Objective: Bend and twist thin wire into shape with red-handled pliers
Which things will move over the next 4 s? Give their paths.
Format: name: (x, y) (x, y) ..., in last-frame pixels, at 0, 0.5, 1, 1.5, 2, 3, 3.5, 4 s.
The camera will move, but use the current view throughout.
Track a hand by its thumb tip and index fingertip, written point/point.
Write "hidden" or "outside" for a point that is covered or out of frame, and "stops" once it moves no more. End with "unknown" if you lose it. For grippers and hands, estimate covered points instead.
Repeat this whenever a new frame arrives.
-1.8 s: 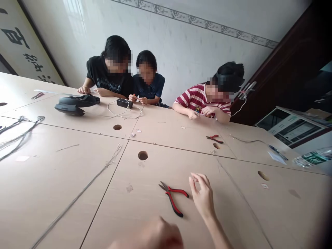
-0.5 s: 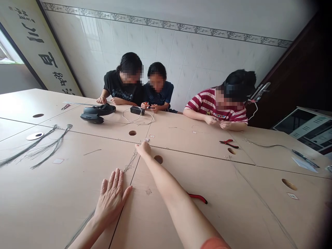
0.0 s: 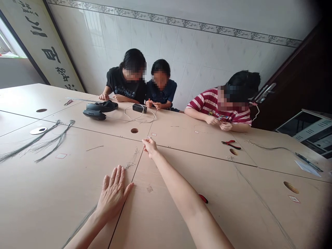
bundle of long thin silver wires: (93, 209) (93, 209) (93, 209) (93, 209) (115, 185) (77, 230) (72, 232) (78, 229)
left hand: (131, 184)/(123, 170) (131, 184)/(124, 169) (131, 184)/(123, 169) (131, 183)/(122, 168) (113, 187)/(112, 191) (88, 211)/(84, 222) (74, 199)/(74, 198) (116, 171)/(125, 166)
right hand: (142, 139)/(142, 139) (156, 124)/(153, 125) (211, 82)/(214, 88) (327, 58)/(327, 71) (223, 157)/(224, 161) (130, 173)/(129, 171) (131, 173)/(130, 173) (126, 179)/(126, 178)

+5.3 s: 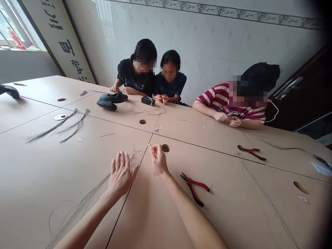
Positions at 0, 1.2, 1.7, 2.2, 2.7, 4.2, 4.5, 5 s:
bundle of long thin silver wires: (93, 192) (108, 170) (125, 156) stops
single thin wire strand: (206, 194) (224, 210) (224, 208) (228, 214) (239, 221) (210, 205) (209, 205) (207, 204)
left hand: (135, 166)/(125, 155) (143, 141)/(136, 135) (100, 180)/(82, 161) unknown
right hand: (152, 148)/(150, 150) (174, 158)/(174, 161) (169, 161)/(169, 165) (172, 163)/(172, 168) (186, 162)/(184, 167) (199, 148)/(197, 155) (196, 149)/(195, 157) (195, 150)/(194, 157)

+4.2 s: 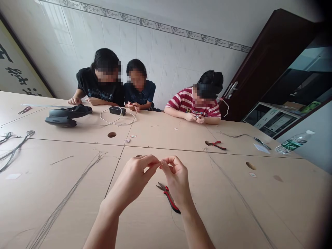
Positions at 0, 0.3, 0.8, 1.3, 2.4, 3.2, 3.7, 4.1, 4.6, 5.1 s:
left hand: (158, 163)/(159, 171) (154, 162)/(156, 174) (154, 167)/(155, 170) (152, 161)/(151, 170) (155, 162)/(153, 171) (160, 158)/(161, 165) (159, 157)/(159, 164) (160, 155)/(160, 163) (162, 155)/(165, 162) (165, 162)/(167, 170)
right hand: (162, 159)/(162, 166) (159, 161)/(161, 169) (159, 162)/(160, 169) (157, 163)/(159, 171) (158, 163)/(157, 171) (159, 163)/(158, 170) (160, 164)/(158, 169) (161, 163)/(158, 169) (165, 162)/(163, 164) (168, 166)/(162, 165)

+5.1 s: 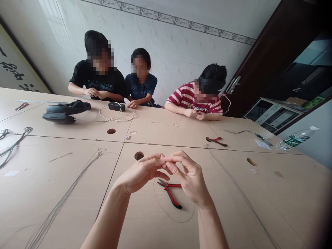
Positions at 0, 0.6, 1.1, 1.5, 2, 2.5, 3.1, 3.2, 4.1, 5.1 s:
left hand: (166, 159)/(168, 167) (160, 152)/(165, 163) (166, 157)/(166, 162) (167, 157)/(167, 164) (168, 158)/(166, 163) (167, 156)/(166, 162) (170, 158)/(168, 163) (170, 158)/(169, 163) (168, 158)/(168, 161) (168, 154)/(167, 159)
right hand: (169, 163)/(163, 162) (171, 159)/(170, 165) (173, 157)/(172, 163) (172, 158)/(171, 163) (172, 158)/(171, 163) (171, 159)/(171, 166) (173, 160)/(173, 167) (173, 159)/(173, 167) (173, 158)/(172, 165) (170, 159)/(169, 162)

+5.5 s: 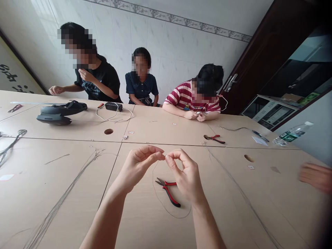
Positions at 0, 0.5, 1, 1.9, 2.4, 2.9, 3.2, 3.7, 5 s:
single thin wire strand: (177, 218) (177, 217) (176, 217) (176, 217) (176, 218) (176, 217) (177, 218) (176, 218) (166, 210)
left hand: (163, 153)/(164, 157) (161, 153)/(164, 157) (162, 154)/(163, 160) (162, 153)/(162, 159) (162, 154)/(164, 160) (164, 156)/(164, 162) (162, 153)/(161, 161) (161, 156)/(161, 163) (160, 154)/(158, 162)

